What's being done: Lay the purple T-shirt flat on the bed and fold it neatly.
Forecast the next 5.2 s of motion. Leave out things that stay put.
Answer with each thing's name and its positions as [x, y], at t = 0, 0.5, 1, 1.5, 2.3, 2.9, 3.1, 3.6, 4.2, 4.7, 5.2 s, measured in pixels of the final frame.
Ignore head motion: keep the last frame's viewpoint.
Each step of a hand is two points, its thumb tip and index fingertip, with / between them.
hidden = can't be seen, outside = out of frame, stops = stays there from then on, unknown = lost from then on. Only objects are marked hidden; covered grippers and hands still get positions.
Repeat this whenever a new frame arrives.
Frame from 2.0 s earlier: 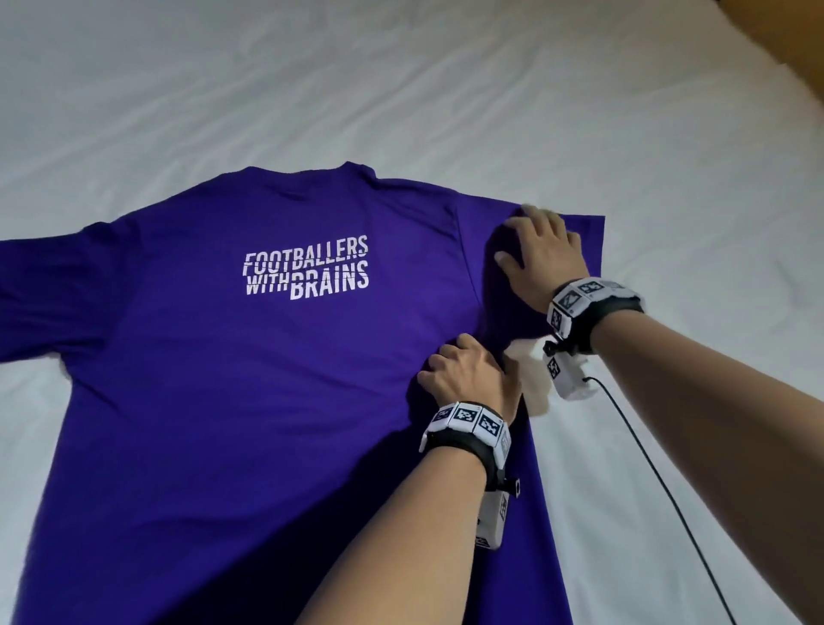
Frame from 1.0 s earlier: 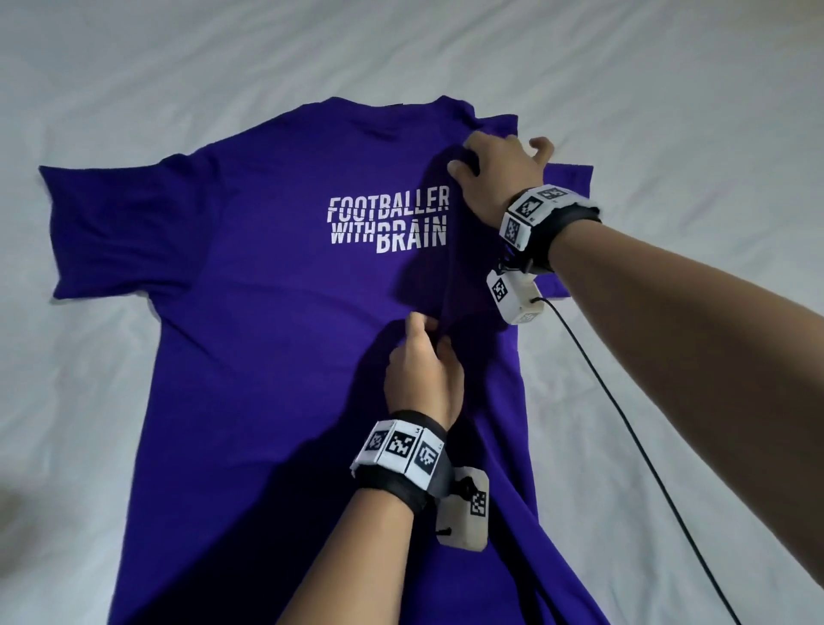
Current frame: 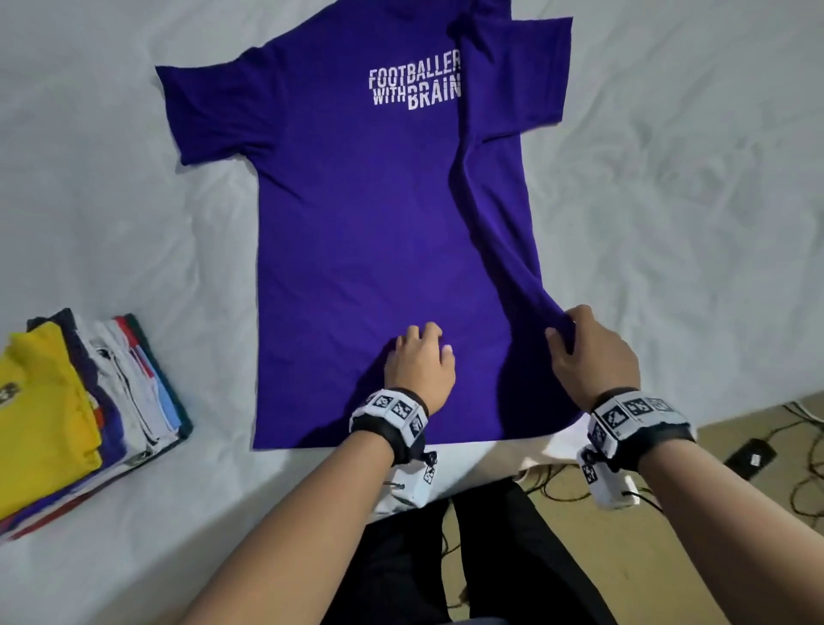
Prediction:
purple T-shirt: [393, 206] [393, 219] [393, 217] [390, 215] [393, 203] [396, 173] [397, 175] [394, 193] [393, 188] [388, 188] [394, 183]
left hand: [446, 346]/[437, 338] [464, 324]/[455, 351] [447, 341]/[433, 351] [466, 287]/[448, 248] [522, 151]/[528, 115] [472, 85]/[479, 88] [438, 90]/[439, 97] [408, 145]/[403, 139] [435, 141]/[416, 115] [423, 137]/[413, 115] [426, 137]/[413, 117]
right hand: [554, 331]/[569, 329] [528, 329]/[544, 326] [533, 345]/[551, 323] [508, 285]/[516, 256] [562, 57]/[583, 52] [539, 22]/[550, 26] [517, 80]/[533, 62] [506, 135]/[513, 126] [511, 23]/[521, 34] outside/[509, 6] [460, 139]/[476, 106]

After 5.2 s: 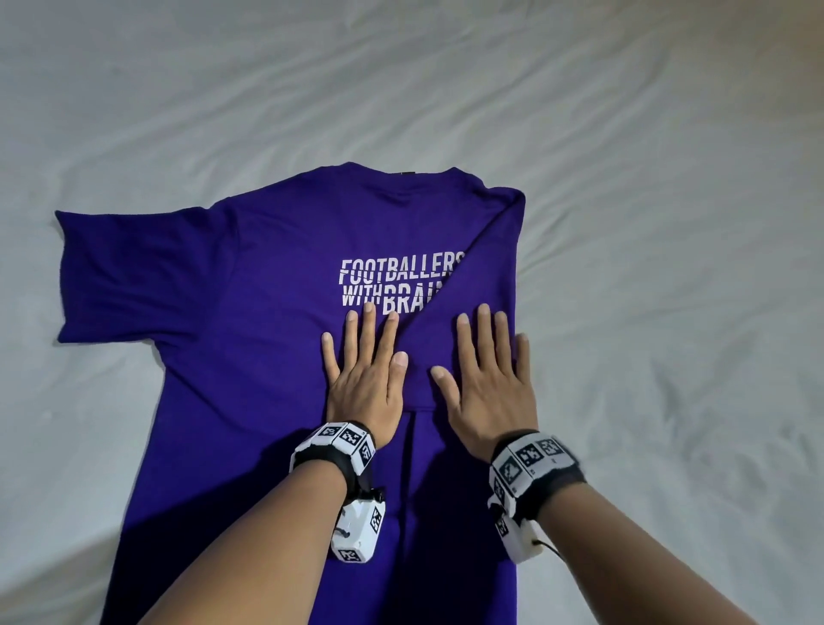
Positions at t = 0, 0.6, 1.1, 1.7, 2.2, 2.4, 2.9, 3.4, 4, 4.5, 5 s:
purple T-shirt: [348, 406] [337, 420] [350, 409] [341, 411] [381, 441] [373, 447] [335, 528] [368, 492] [378, 484] [371, 482] [398, 423]
left hand: [398, 352]/[388, 313] [276, 351]/[271, 324] [195, 356]/[170, 354] [216, 352]/[208, 363] [330, 448]/[308, 420] [269, 558]/[251, 524] outside outside/[283, 604] outside/[291, 596] [201, 501]/[208, 502] [242, 275]/[224, 253]
right hand: [441, 365]/[467, 320] [366, 336]/[402, 291] [228, 235]/[249, 212] [258, 213]/[272, 203] [299, 342]/[305, 325] [255, 492]/[270, 458] [280, 542]/[302, 504] [344, 524]/[365, 480] [316, 501]/[345, 443] [263, 455]/[279, 424] [264, 398]/[256, 389]

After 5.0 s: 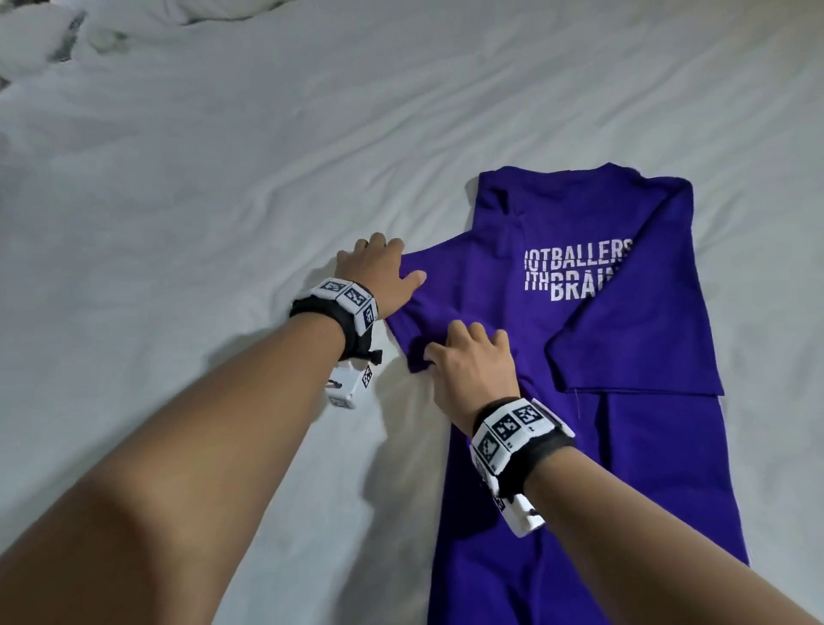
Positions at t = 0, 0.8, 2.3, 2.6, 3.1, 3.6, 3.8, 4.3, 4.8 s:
purple T-shirt: [586, 406] [585, 417] [576, 400] [580, 404] [592, 463] [594, 490] [598, 479] [623, 453] [587, 345]
left hand: [420, 271]/[398, 254] [486, 331]/[483, 345] [496, 359]/[474, 312] [506, 393]/[488, 344] outside/[502, 606] outside outside [493, 616]/[499, 582] [483, 331]/[492, 317]
right hand: [445, 383]/[438, 374] [621, 398]/[605, 367] [535, 380]/[565, 340] [535, 379]/[565, 338] [580, 623]/[599, 541] outside outside outside [709, 362]/[704, 354]

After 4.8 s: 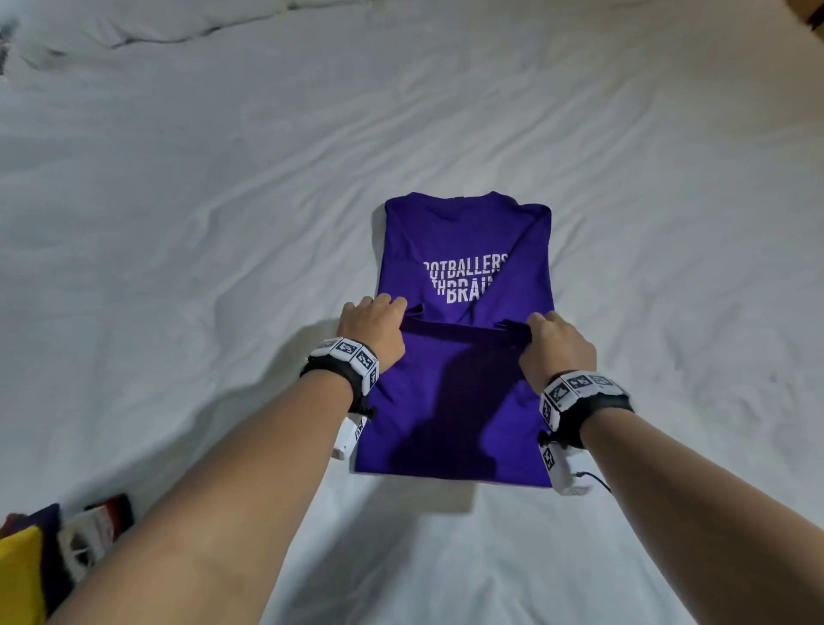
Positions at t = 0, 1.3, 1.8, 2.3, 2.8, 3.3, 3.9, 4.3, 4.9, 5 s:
purple T-shirt: [461, 338] [466, 333] [466, 335] [466, 339] [466, 363] [471, 525] [457, 428] [463, 410] stops
left hand: [386, 329]/[394, 318] [449, 411]/[439, 370] [409, 421]/[397, 383] [385, 478]/[378, 428] [363, 480]/[378, 476] outside [367, 376]/[362, 390] [396, 369]/[372, 339] [386, 386]/[367, 353] [385, 401]/[362, 365]
right hand: [541, 347]/[537, 342] [463, 402]/[471, 362] [509, 425]/[525, 387] [522, 481]/[539, 438] [559, 489]/[546, 481] outside [550, 368]/[549, 362] [539, 354]/[548, 323] [507, 387]/[522, 352] [509, 396]/[530, 362]

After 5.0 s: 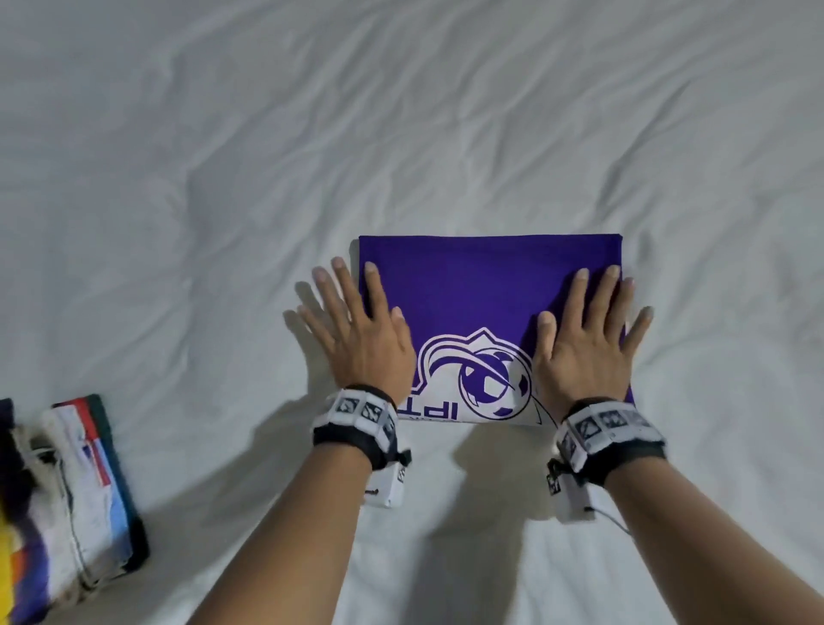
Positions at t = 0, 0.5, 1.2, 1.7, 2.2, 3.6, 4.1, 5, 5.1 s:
purple T-shirt: [489, 325] [489, 328] [488, 333] [658, 360] [470, 415] [381, 448] [382, 443] [386, 431] [387, 434]
left hand: [394, 312]/[368, 267] [433, 362]/[414, 315] [647, 367]/[589, 356] [720, 336]/[677, 341] [360, 447]/[362, 446] [256, 498]/[261, 518] [302, 483]/[272, 444] [289, 461]/[238, 431] [294, 466]/[257, 430]
right hand: [551, 317]/[584, 277] [522, 368]/[539, 323] [592, 415]/[597, 421] [691, 426]/[740, 398] [372, 493]/[359, 470] [472, 486]/[506, 468] [470, 460]/[495, 428] [467, 437]/[500, 392] [467, 441]/[486, 398]

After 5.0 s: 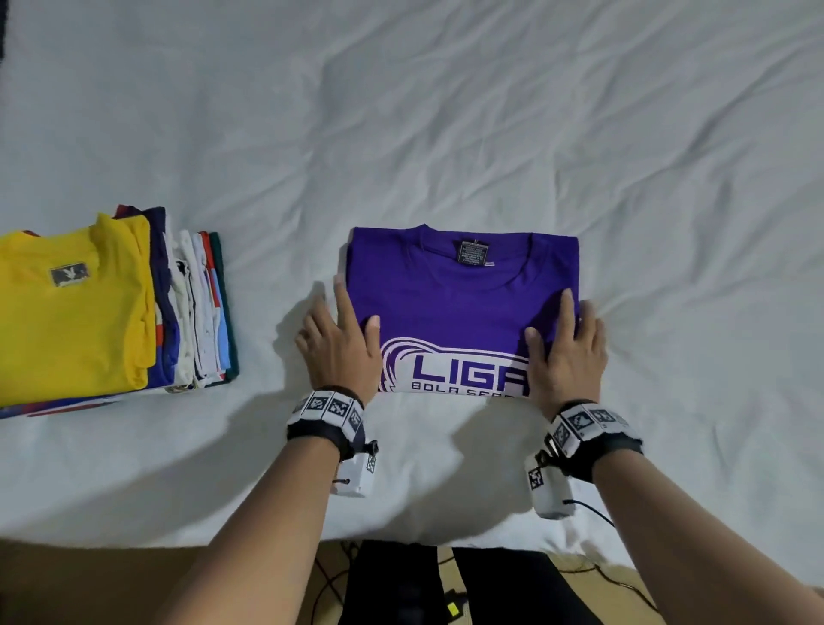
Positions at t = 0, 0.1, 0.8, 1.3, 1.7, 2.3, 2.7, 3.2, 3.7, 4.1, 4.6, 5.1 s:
purple T-shirt: [461, 312] [461, 314] [323, 358] outside [24, 300] [46, 315] [44, 310] [65, 309] [43, 315] [60, 311] [46, 315] outside
stack of folded multicolored shirts: [97, 309] [97, 309] [97, 309] [97, 309] [97, 309] [97, 309] [97, 309] [97, 309] [79, 406] [96, 400] [95, 404] outside
left hand: [374, 318]/[336, 284] [380, 322]/[353, 286] [176, 328]/[185, 301] outside outside outside outside outside outside [9, 325]/outside outside outside
right hand: [532, 328]/[567, 297] [531, 332]/[553, 300] [465, 322]/[462, 273] outside/[3, 121] [131, 301]/[130, 256] [154, 330]/[152, 283] [102, 303]/[140, 254] [108, 271]/[181, 236] [93, 308]/[147, 250] [100, 306]/[159, 245] [111, 309]/[140, 244] outside

